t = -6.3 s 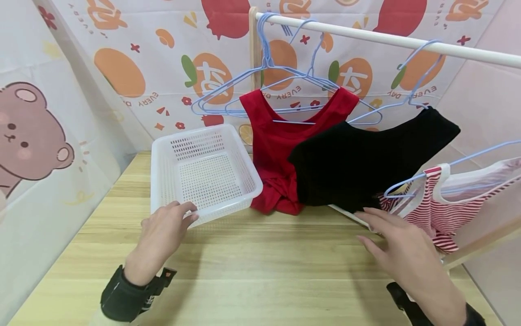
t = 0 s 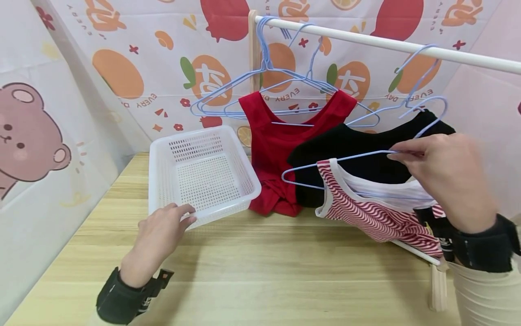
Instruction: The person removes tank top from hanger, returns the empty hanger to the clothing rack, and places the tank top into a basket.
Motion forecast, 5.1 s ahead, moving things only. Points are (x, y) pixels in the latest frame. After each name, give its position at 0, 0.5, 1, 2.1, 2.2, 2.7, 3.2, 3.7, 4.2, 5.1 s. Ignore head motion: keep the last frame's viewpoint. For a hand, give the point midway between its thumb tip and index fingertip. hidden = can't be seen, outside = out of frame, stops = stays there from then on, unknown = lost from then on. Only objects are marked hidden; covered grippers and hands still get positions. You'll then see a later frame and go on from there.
red and white striped tank top: (387, 216) (368, 214) (358, 218) (344, 238) (345, 238) (344, 242) stops
light blue wire hanger: (394, 154) (371, 149) (358, 159) (340, 191) (341, 192) (341, 197) stops
right hand: (382, 152) (356, 144) (340, 157) (326, 189) (326, 190) (330, 195) stops

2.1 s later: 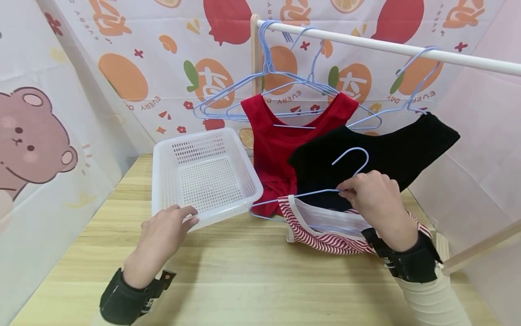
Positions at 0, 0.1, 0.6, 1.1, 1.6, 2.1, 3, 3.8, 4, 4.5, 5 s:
left hand: (183, 220) (183, 220) (182, 220) (182, 220) (182, 220) (182, 221) (182, 220) (182, 219) (185, 212) (241, 198) (271, 211)

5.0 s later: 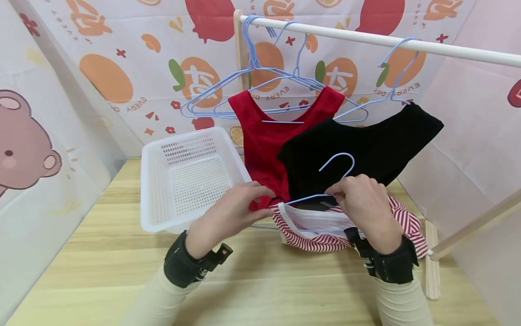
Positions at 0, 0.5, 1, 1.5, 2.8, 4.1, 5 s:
light blue wire hanger: (330, 196) (323, 200) (328, 197) (333, 194) (343, 191) (353, 188) (348, 188)
left hand: (261, 208) (268, 217) (261, 217) (256, 218) (249, 214) (243, 213) (244, 212)
right hand: (318, 192) (313, 195) (317, 193) (323, 190) (335, 188) (342, 187) (336, 187)

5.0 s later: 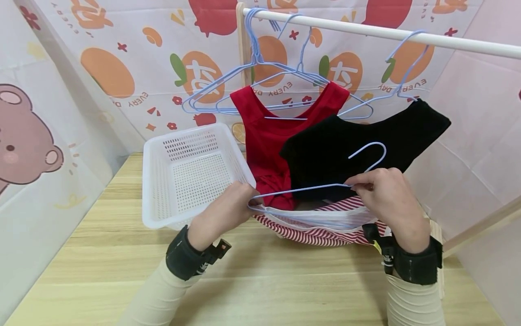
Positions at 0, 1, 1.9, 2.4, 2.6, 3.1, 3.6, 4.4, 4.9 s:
light blue wire hanger: (352, 187) (340, 188) (333, 189) (328, 192) (326, 191) (328, 187) (332, 184) (344, 181) (362, 180)
right hand: (339, 186) (328, 187) (320, 188) (315, 191) (313, 190) (317, 186) (320, 182) (333, 177) (352, 175)

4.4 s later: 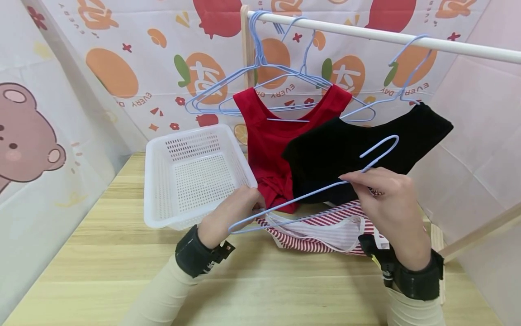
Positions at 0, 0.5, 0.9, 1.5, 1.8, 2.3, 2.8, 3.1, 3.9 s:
light blue wire hanger: (346, 183) (364, 182) (370, 181) (378, 180) (381, 180) (390, 178) (398, 168) (410, 162) (441, 139)
right hand: (335, 179) (354, 178) (364, 177) (372, 178) (374, 177) (382, 175) (392, 166) (403, 158) (440, 132)

